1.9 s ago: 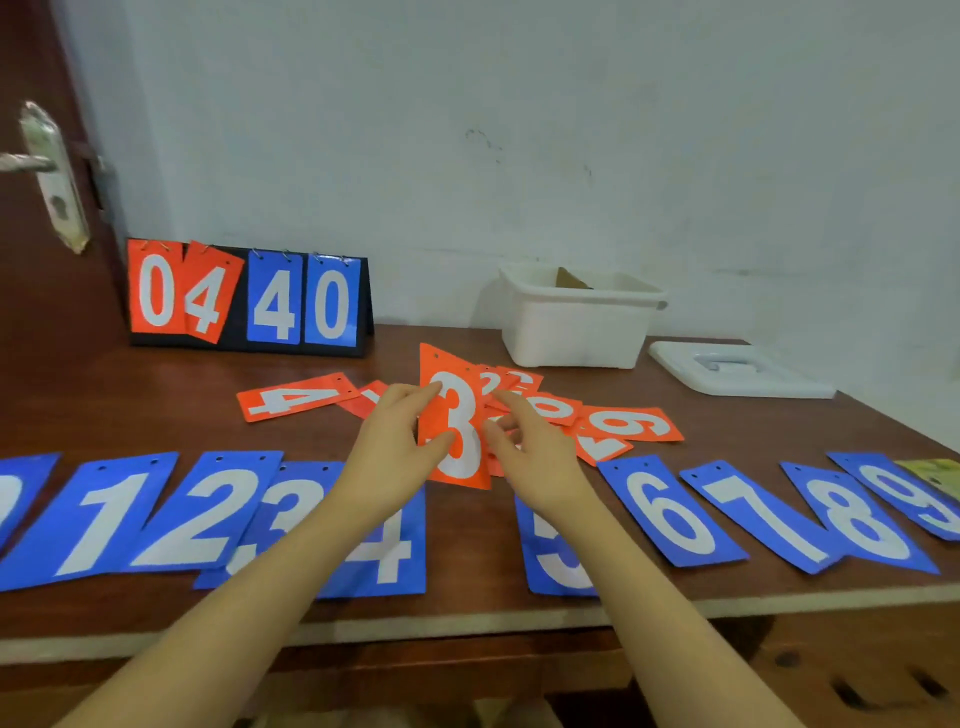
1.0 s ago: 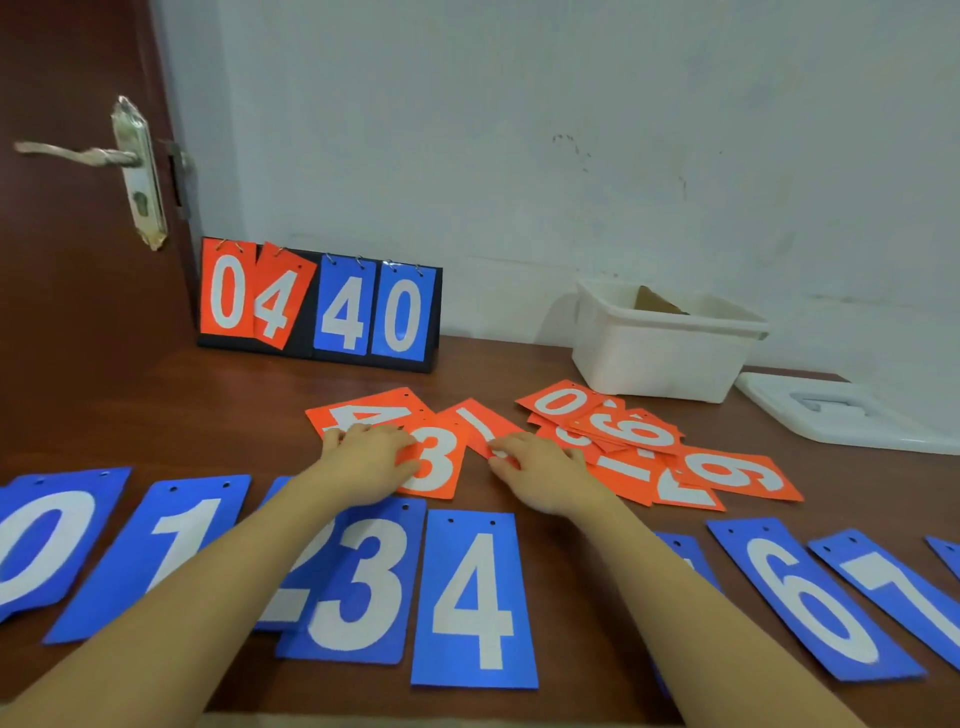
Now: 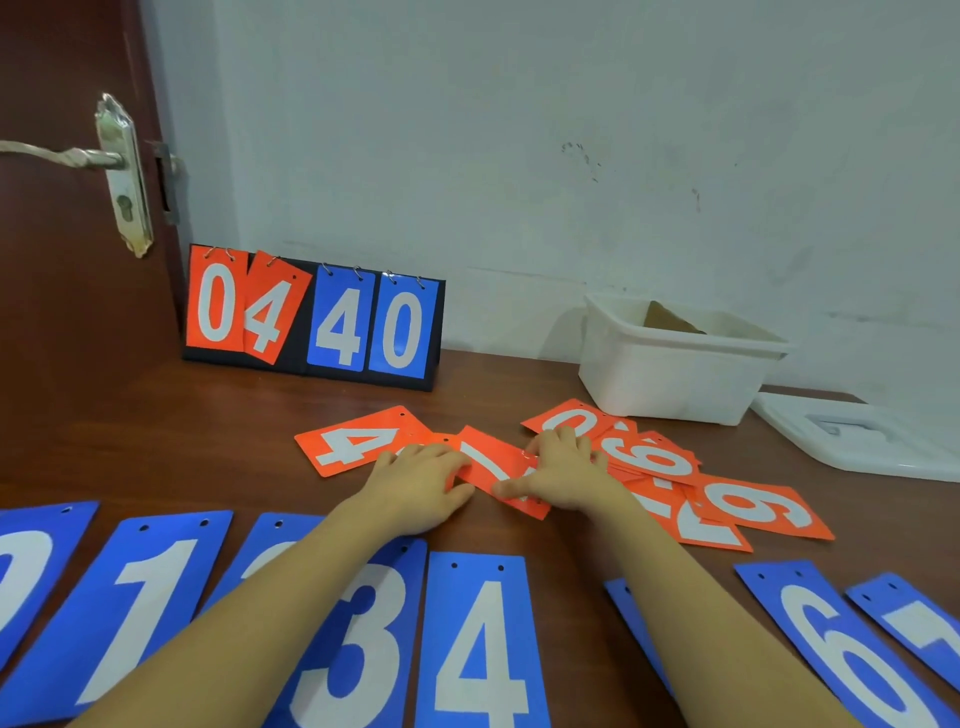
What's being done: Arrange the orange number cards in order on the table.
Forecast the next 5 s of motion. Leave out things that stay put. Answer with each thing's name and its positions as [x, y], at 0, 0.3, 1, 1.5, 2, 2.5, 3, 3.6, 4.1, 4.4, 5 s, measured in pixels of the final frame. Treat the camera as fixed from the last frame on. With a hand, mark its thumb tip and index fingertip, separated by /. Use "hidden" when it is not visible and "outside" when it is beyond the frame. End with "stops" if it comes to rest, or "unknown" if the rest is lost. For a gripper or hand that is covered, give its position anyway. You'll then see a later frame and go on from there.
orange number 7 card: [499, 470] [513, 406] [551, 447] [556, 424] [533, 416] [549, 444] [608, 410] [682, 473] [645, 474] [651, 446] [842, 505]
orange number 6 card: [645, 456] [645, 456] [645, 456] [587, 467] [589, 454] [657, 455] [616, 499] [576, 454] [565, 489] [581, 451] [735, 528]
left hand: [475, 482]/[471, 451] [462, 451]/[456, 416] [512, 421]/[531, 397] [519, 431]/[512, 386] [505, 425]/[490, 379] [513, 456]/[499, 395] [580, 490]/[536, 411] [533, 443]/[531, 390] [543, 473]/[532, 436] [559, 440]/[550, 399] [717, 527]/[686, 486]
right hand: [492, 484]/[528, 448] [549, 402]/[543, 387] [610, 491]/[609, 470] [600, 482]/[607, 440] [605, 474]/[617, 422] [706, 459]/[721, 405] [666, 504]/[682, 454] [678, 463]/[695, 436] [662, 472]/[673, 441] [672, 441]/[679, 409] [872, 495]/[867, 452]

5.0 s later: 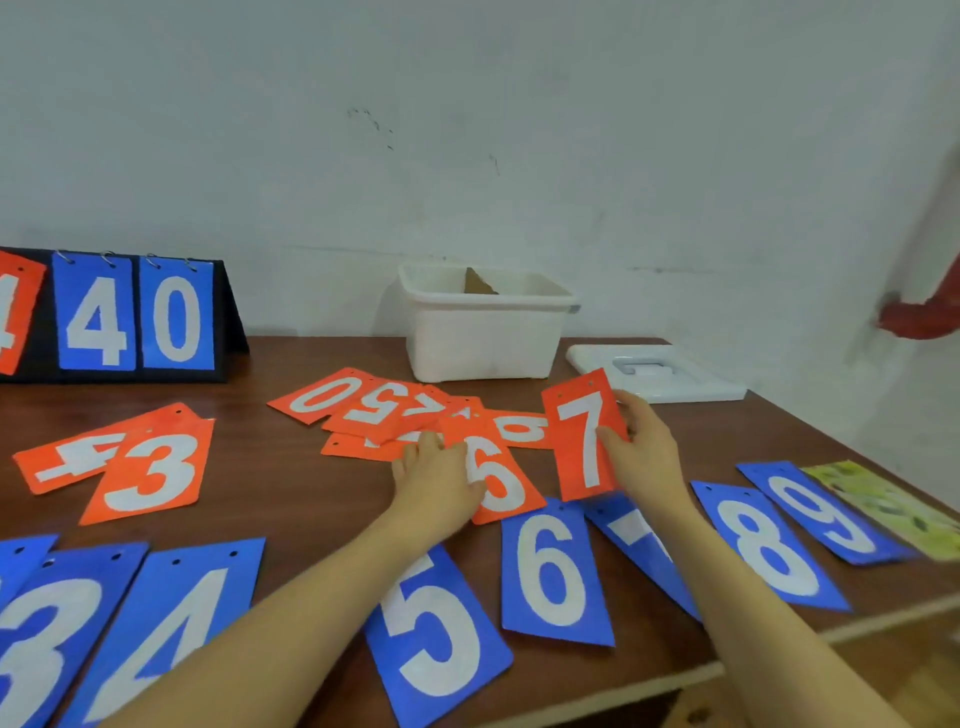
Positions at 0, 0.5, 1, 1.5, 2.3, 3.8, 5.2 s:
orange number 7 card: [585, 435] [599, 454] [609, 465] stops
orange number 6 card: [490, 471] [502, 461] [477, 454] [481, 445] [489, 446] stops
orange number 9 card: [518, 429] [518, 429] [506, 413] [510, 404] [313, 390] [235, 376] [725, 393]
orange number 1 card: [365, 446] [365, 446] [365, 446] [365, 446] hidden [372, 394] [678, 392]
left hand: [483, 474]/[465, 440] [525, 478]/[512, 441] [485, 457]/[477, 425] [489, 452]/[483, 422] [293, 394]/[282, 358] [233, 409]/[211, 339] [658, 398]/[663, 362]
right hand: [605, 422]/[606, 385] [622, 446]/[623, 422] [512, 420]/[525, 396] [522, 397]/[526, 384] [384, 426]/[387, 422] [403, 377]/[409, 350] [759, 395]/[752, 374]

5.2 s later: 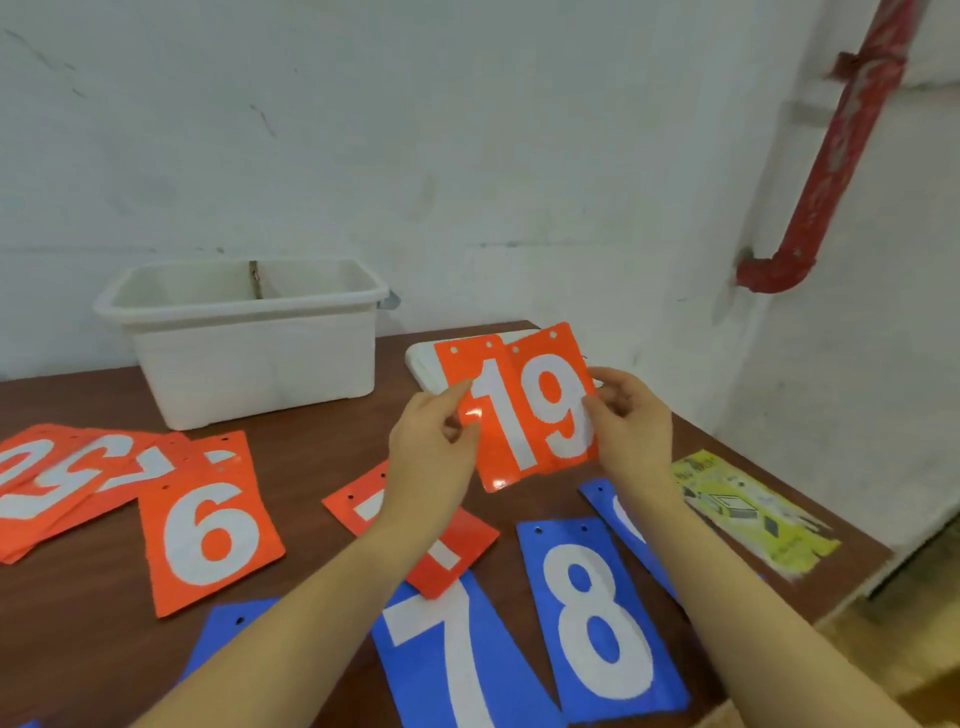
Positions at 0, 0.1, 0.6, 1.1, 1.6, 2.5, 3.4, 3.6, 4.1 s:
orange number 6 card: [210, 533] [210, 533] [210, 533] [210, 533] [107, 557] outside hidden outside outside
orange number 9 card: [554, 399] [564, 417] [567, 428] stops
orange number 1 card: [489, 411] [488, 416] [455, 418] outside outside outside outside stops
left hand: [469, 420]/[472, 371] [468, 420]/[469, 375] [436, 421]/[441, 368] outside outside unknown
right hand: [593, 397]/[584, 371] [602, 405]/[589, 382] [507, 395]/[508, 380] [62, 474]/[88, 440] [87, 547]/[185, 480] outside outside outside outside

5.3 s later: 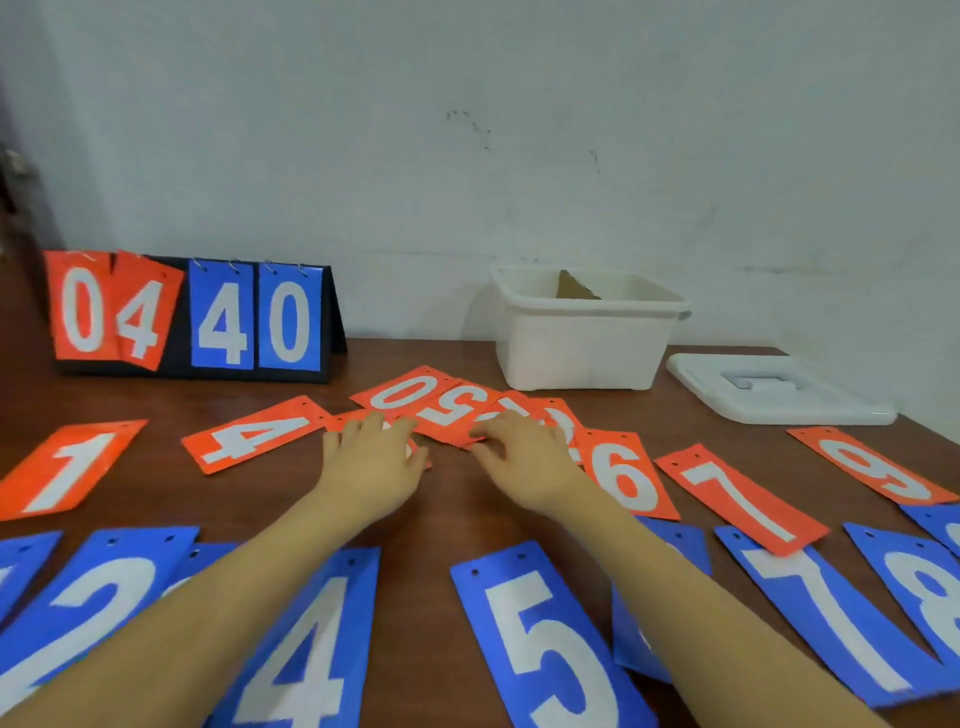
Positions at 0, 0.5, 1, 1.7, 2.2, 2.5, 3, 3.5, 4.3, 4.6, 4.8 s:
orange number 3 card: [387, 441] [366, 451] [363, 458] [352, 456] [352, 453] [299, 402] [262, 485] [242, 490] stops
orange number 5 card: [451, 408] [453, 405] [443, 467] [433, 465] [441, 415] [422, 394] [354, 443] [378, 444] [438, 474] [424, 483] [424, 483]
orange number 7 card: [514, 408] [514, 408] [514, 408] [514, 408] [514, 408] [514, 408] [514, 408] [478, 475] [504, 450] [488, 406] [547, 444]
left hand: [423, 442]/[416, 411] [370, 461]/[362, 426] [364, 467]/[345, 428] [350, 471]/[327, 419] [346, 473]/[347, 421] [271, 391]/[277, 355] [246, 476]/[253, 444] [361, 445]/[355, 406] [436, 500]/[421, 462] [451, 433]/[411, 364] [529, 444]/[537, 396]
right hand: [474, 441]/[465, 427] [414, 437]/[410, 425] [438, 459]/[421, 436] [406, 471]/[432, 440] [460, 390]/[445, 373] [449, 391]/[431, 359] [365, 440]/[367, 396] [467, 502]/[466, 481] [527, 432]/[517, 410] [548, 394]/[510, 379] [579, 420]/[544, 395]

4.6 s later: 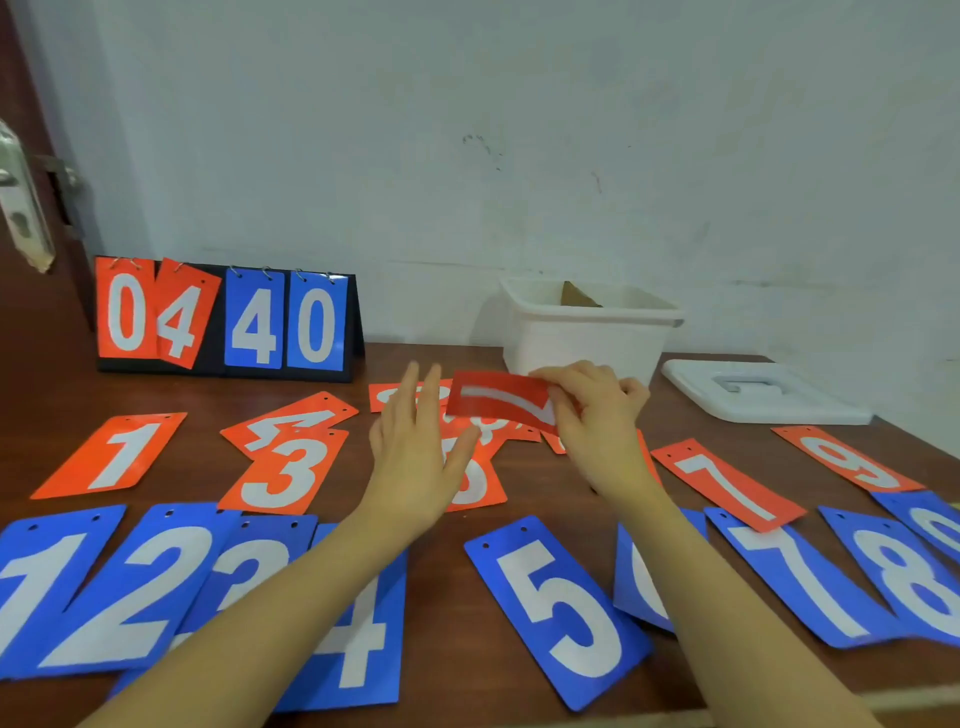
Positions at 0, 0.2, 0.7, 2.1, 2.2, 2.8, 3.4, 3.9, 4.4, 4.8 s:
orange number 7 card: [502, 401] [566, 435] [716, 430] [716, 470] stops
orange number 2 card: [555, 425] [555, 425] [555, 425] [524, 417] [522, 418] [503, 337] [407, 389] [399, 357] [345, 346] [346, 391]
orange number 8 card: [474, 417] [474, 417] [474, 417] [478, 415] [477, 416] [479, 417] [471, 418] [484, 322] [422, 401] [376, 535]
left hand: [475, 419]/[439, 360] [545, 425]/[551, 386] [684, 438]/[684, 403] [486, 416]/[473, 395] [491, 422]/[471, 396] [502, 353]/[480, 319] [397, 387]/[391, 361] [389, 362]/[383, 330] [365, 410]/[340, 357] [320, 475]/[316, 424]
right hand: [560, 386]/[526, 373] [588, 406]/[557, 385] [736, 438]/[757, 406] [517, 420]/[560, 412] [515, 421]/[558, 409] [512, 351]/[529, 319] [462, 419]/[508, 398] [528, 319]/[537, 281] [464, 419]/[496, 349] [406, 503]/[426, 427]

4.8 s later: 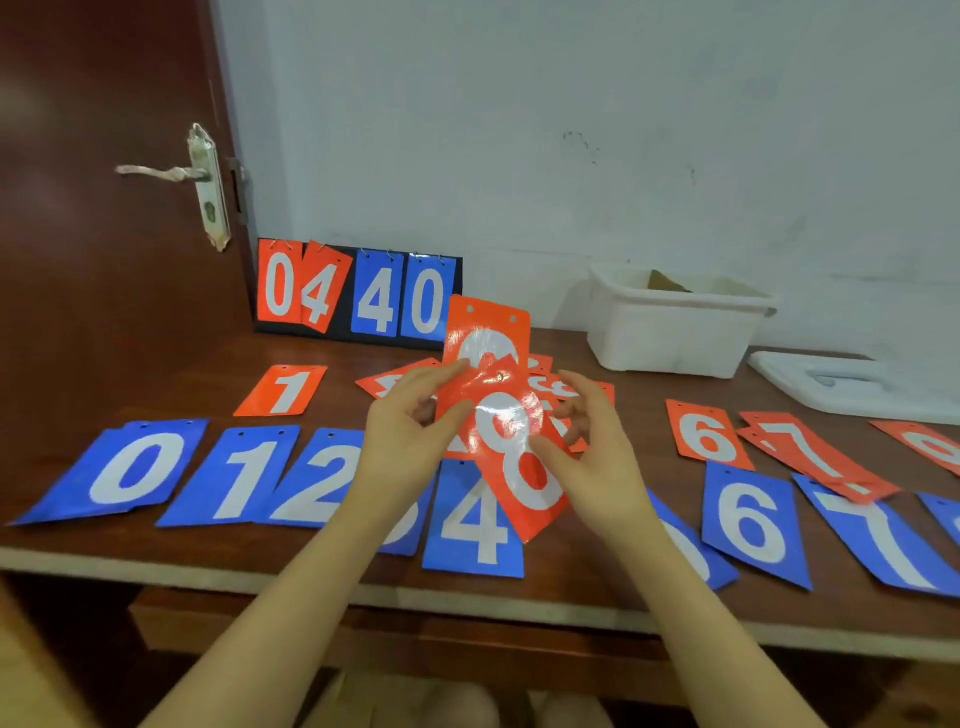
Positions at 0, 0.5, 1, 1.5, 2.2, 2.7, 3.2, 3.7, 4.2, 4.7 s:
orange number 2 card: [486, 339] [453, 352] [348, 382] [352, 391] stops
orange number 8 card: [513, 447] [497, 409] [419, 351] [459, 351] [796, 399] [856, 448] [873, 452] stops
orange number 9 card: [580, 384] [580, 384] [580, 384] [580, 384] [580, 384] [580, 384] [580, 384] [564, 386] [576, 375] [530, 339]
left hand: [470, 399]/[472, 358] [469, 403]/[459, 367] [339, 385]/[332, 359] [445, 334]/[432, 300] [774, 399]/[782, 371] [859, 451]/[841, 442] [700, 372]/[691, 359] [553, 412]/[551, 390] [556, 408]/[550, 376] [506, 331]/[511, 307]
right hand: [528, 433]/[547, 374] [525, 394]/[556, 381] [441, 332]/[446, 324] [479, 333]/[486, 323] [831, 396]/[821, 367] [872, 446]/[862, 428] [741, 373]/[734, 367] [577, 390]/[589, 369] [607, 377]/[604, 365] [543, 321]/[531, 306]

